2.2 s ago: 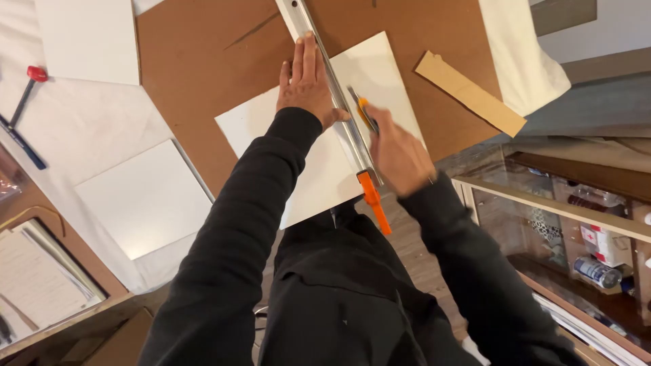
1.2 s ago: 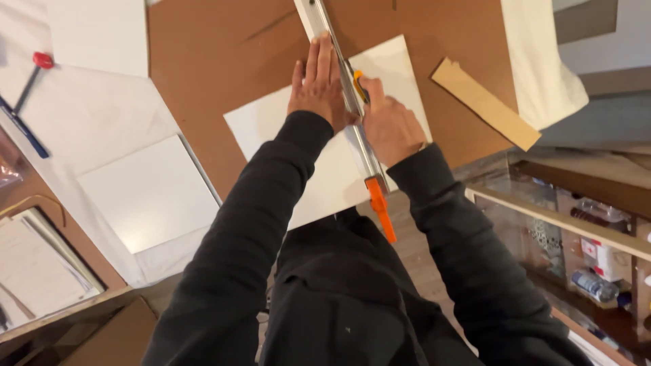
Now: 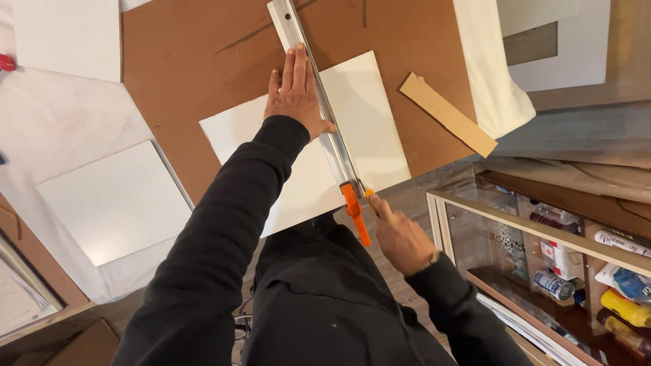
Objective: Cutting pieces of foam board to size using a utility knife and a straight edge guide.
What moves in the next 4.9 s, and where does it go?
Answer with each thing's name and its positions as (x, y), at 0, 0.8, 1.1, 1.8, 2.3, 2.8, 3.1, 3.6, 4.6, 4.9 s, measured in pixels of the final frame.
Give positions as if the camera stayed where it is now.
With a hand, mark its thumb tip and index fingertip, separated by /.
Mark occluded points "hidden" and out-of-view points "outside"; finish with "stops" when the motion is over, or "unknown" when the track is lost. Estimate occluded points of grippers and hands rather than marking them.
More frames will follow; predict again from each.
yellow and black utility knife: (371, 198) (347, 108) (338, 96) (358, 158) (400, 242) (346, 111) (335, 95) (335, 96) (395, 242) (402, 222)
right hand: (383, 221)/(376, 194) (351, 130)/(354, 103) (341, 117)/(343, 91) (365, 186)/(362, 156) (405, 261)/(405, 240) (350, 132)/(351, 105) (340, 115)/(339, 90) (340, 116)/(339, 90) (405, 263)/(405, 237) (403, 247)/(412, 213)

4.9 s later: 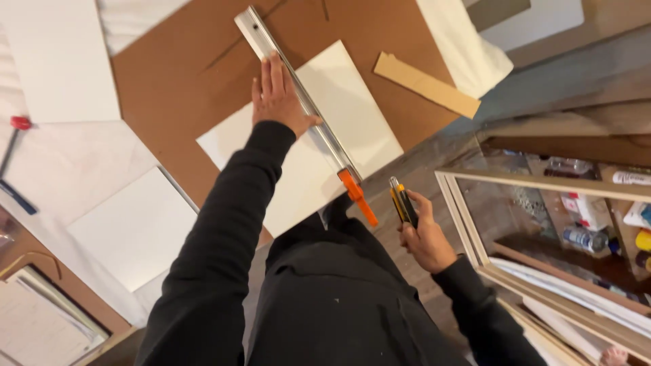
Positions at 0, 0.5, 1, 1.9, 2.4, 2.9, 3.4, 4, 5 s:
yellow and black utility knife: (404, 204) (295, 169) (230, 177) (193, 195) stops
aluminium straight edge: (299, 96) (299, 96) (299, 96) (299, 96) (299, 96) (299, 96) (299, 96) (301, 87) (263, 73)
orange spring clamp: (357, 196) (357, 196) (357, 196) (356, 197) (346, 253) (199, 97) (181, 98) stops
large white foam board: (304, 142) (304, 142) (304, 142) (304, 142) (304, 142) (304, 142) (303, 151) (334, 134) (437, 96)
tan cardboard strip: (427, 85) (427, 85) (440, 52) outside outside outside outside outside outside
left hand: (321, 120)/(279, 62) (306, 172)/(301, 159) (256, 194)/(227, 169) (381, 204)/(368, 207) (355, 266)/(336, 251) (219, 114)/(185, 106) (271, 210)/(235, 194) (343, 162)/(326, 151) (331, 17)/outside
right hand: (407, 228)/(411, 194) (376, 179)/(373, 166) (456, 75)/(455, 48) (352, 158)/(353, 141) (353, 151)/(351, 134) (386, 137)/(389, 119) (381, 127)/(393, 118) (409, 112)/(417, 117) (515, 73)/(514, 83)

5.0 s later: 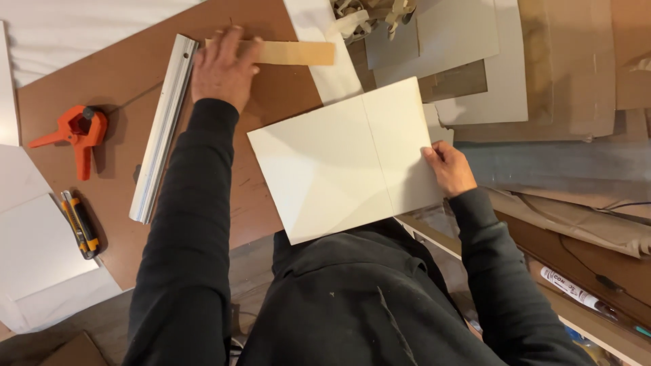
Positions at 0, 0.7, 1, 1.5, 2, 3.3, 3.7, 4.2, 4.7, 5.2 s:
yellow and black utility knife: (79, 225) (79, 225) (79, 225) (79, 225) (59, 216) (467, 126) (421, 98) (403, 70) (393, 49) (406, 54)
large white foam board: (346, 160) (354, 138) (346, 140) (342, 144) (344, 145) (362, 110) (361, 107) (360, 111) (361, 109) (375, 108)
tan cardboard strip: (275, 53) (263, 42) stops
left hand: (253, 69)/(256, 41) (322, 156)/(301, 121) (323, 155)/(304, 120) (185, 176)/(158, 158) (91, 223)/(76, 224) (414, 48)/(416, 20) (416, 58)/(427, 42) (415, 54)/(416, 47) stops
right hand: (425, 150)/(428, 157) (428, 109)/(430, 125) (424, 111)/(421, 116) (429, 118)/(432, 123) (426, 124)/(434, 132) (476, 160)/(446, 144) (423, 136)/(423, 126) (403, 112)/(415, 86) (394, 104)/(397, 74) (416, 120)/(406, 77)

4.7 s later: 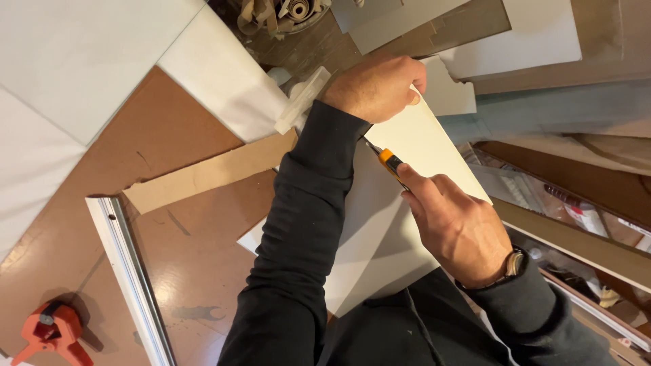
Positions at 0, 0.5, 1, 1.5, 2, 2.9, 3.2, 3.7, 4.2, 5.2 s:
yellow and black utility knife: (395, 167) (411, 170) (464, 246) (481, 285) (492, 311) (490, 213) (502, 276) (438, 290) (412, 196) (381, 189)
large white foam board: (366, 219) (381, 211) (380, 212) (377, 248) (377, 248) (364, 216) (368, 259) (336, 265) (296, 266) (310, 250)
narrow white foam board strip: hidden hidden hidden (428, 145) (485, 134) (45, 333) (163, 269) (251, 209) stops
left hand: (414, 99)/(416, 91) (420, 101)/(415, 92) (421, 103)/(420, 89) (419, 89)/(420, 76) (420, 74)/(406, 70) (67, 357)/(61, 349) (129, 264)/(124, 251) (170, 241)/(156, 235) (239, 334)/(237, 327) (221, 329)/(197, 325)
right hand: (405, 202)/(402, 168) (439, 217)/(415, 172) (489, 292)/(468, 243) (546, 335)/(537, 308) (470, 323)/(472, 322) (460, 216)/(467, 213) (474, 260)/(477, 255) (416, 286)/(421, 284) (405, 209)/(421, 197) (379, 238)/(384, 227)

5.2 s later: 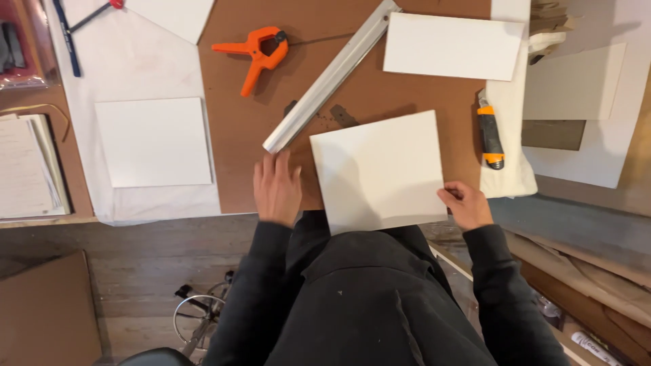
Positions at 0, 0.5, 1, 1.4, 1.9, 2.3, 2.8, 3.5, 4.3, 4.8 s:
aluminium straight edge: (332, 76) (320, 62) (362, 117) (427, 109) (415, 137) (415, 137) (415, 137) (426, 127) (348, 137) (349, 129)
large white foam board: (379, 173) (366, 166) (310, 156) stops
left hand: (298, 170)/(288, 152) (278, 121)/(272, 115) (304, 195)/(301, 177) (271, 217)/(254, 175) (263, 224)/(251, 179) (260, 220)/(248, 177) (258, 218)/(249, 179) (258, 218)/(246, 177) (271, 205)/(261, 172) (347, 145)/(348, 120)
right hand: (440, 193)/(444, 191) (420, 194)/(425, 177) (342, 170)/(354, 141) (431, 161)/(440, 153) (358, 204)/(376, 162) (359, 221)/(372, 171) (360, 216)/(373, 174) (441, 212)/(464, 210) (352, 219)/(357, 211) (352, 223)/(350, 225)

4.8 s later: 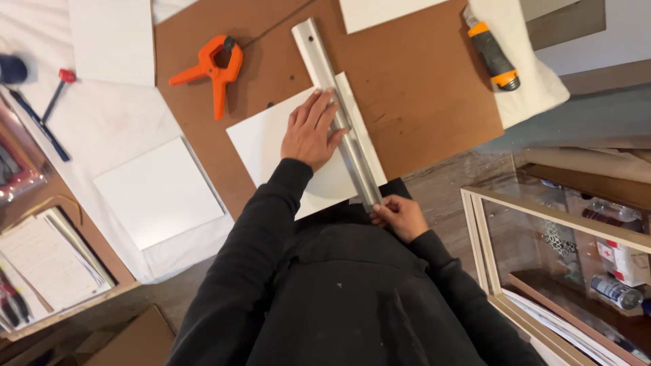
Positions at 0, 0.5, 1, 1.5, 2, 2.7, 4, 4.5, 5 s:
aluminium straight edge: (339, 115) (330, 108) (331, 104) (332, 100) stops
left hand: (343, 132)/(334, 106) (338, 130)/(338, 111) (341, 129)/(334, 98) (343, 128)/(343, 99) (343, 128)/(338, 95) stops
right hand: (379, 206)/(378, 208) (370, 196)/(372, 199) (370, 193)/(371, 197) (373, 192)/(371, 197) (369, 193)/(370, 200) (374, 190)/(373, 199) stops

